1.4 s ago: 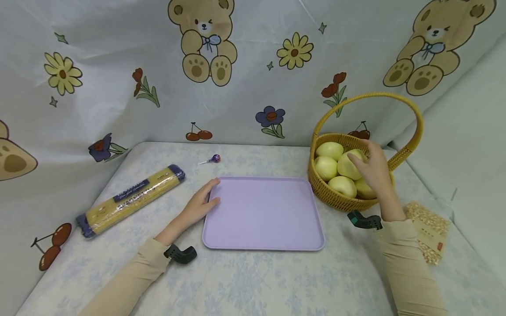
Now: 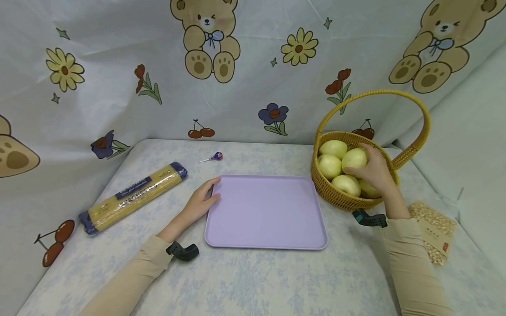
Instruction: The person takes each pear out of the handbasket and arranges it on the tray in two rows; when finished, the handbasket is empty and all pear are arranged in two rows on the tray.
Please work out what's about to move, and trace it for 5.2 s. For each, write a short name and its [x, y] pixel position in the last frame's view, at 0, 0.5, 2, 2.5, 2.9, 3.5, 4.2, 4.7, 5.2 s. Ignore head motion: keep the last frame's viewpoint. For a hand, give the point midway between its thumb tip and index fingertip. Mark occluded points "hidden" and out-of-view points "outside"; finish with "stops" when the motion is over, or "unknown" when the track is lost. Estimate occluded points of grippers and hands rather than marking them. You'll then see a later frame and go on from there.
pale yellow pear: [354, 162] [357, 159] [267, 167] [236, 178] [233, 181] [230, 183] [234, 182] stops
right hand: [358, 155] [359, 150] [265, 165] [234, 175] [232, 177] [228, 180] [232, 176] [234, 171] [277, 154]

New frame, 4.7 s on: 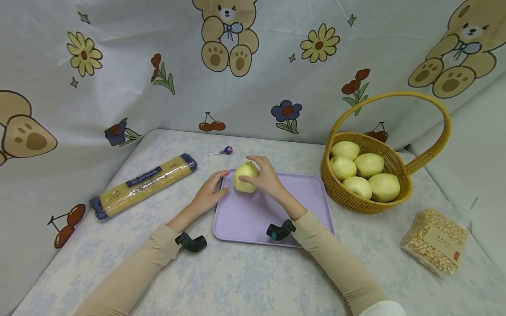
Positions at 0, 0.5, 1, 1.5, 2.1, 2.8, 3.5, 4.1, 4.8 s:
pale yellow pear: [342, 168] [342, 168] [342, 168] [342, 168] [342, 167] [341, 167] [341, 166] [349, 158] [345, 154]
right hand: [246, 167] [290, 151] [343, 146] [353, 151] [346, 159] [341, 163] [343, 162] [352, 150] [347, 146]

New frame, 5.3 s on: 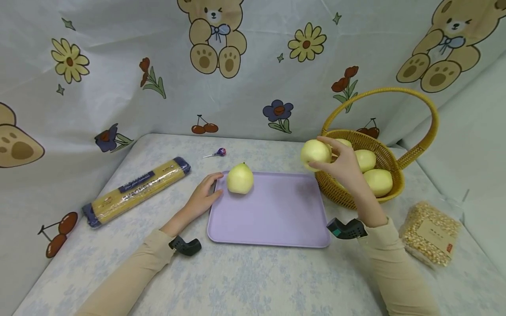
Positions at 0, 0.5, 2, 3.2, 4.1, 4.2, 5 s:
pale yellow pear: [315, 155] [289, 170] [271, 183] stops
right hand: [317, 149] [290, 166] [273, 181] [270, 180] [302, 158] [315, 156] [355, 167]

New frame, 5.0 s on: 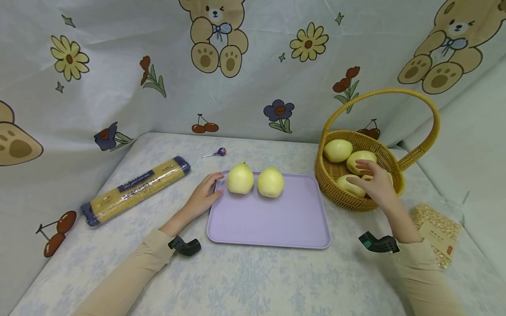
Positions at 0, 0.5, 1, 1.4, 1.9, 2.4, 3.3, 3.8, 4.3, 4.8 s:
pale yellow pear: [350, 185] [349, 184] [348, 184] [348, 183] [350, 179] [348, 168] [307, 171] [301, 179] stops
right hand: [356, 168] [352, 176] [350, 178] [350, 178] [353, 171] [353, 160] [310, 165] [303, 173] [301, 177] [299, 179]

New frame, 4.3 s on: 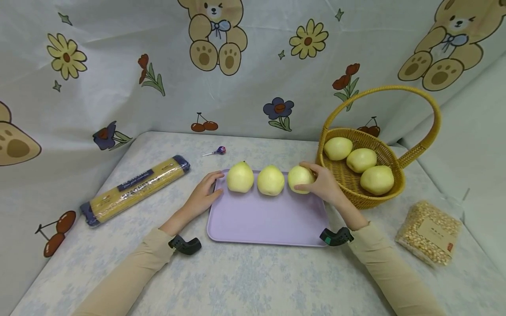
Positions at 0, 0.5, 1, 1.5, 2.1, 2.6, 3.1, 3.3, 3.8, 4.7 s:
right hand: [301, 175] [299, 177] [298, 178] [299, 176] [299, 175] [315, 161] [364, 153] [375, 155] [379, 160] [369, 173]

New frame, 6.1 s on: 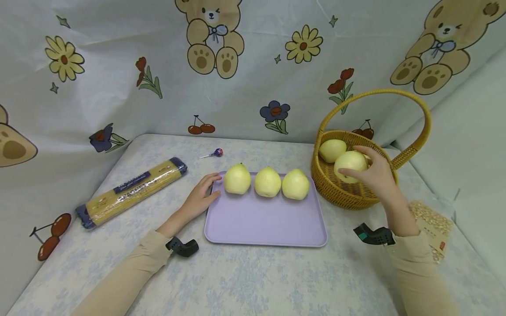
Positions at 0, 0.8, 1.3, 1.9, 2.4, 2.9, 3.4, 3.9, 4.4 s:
pale yellow pear: [350, 167] [279, 186] [249, 205] [235, 220] stops
right hand: [351, 157] [277, 181] [245, 204] [231, 218] [229, 219] [228, 219] [229, 218] [265, 173] [339, 135]

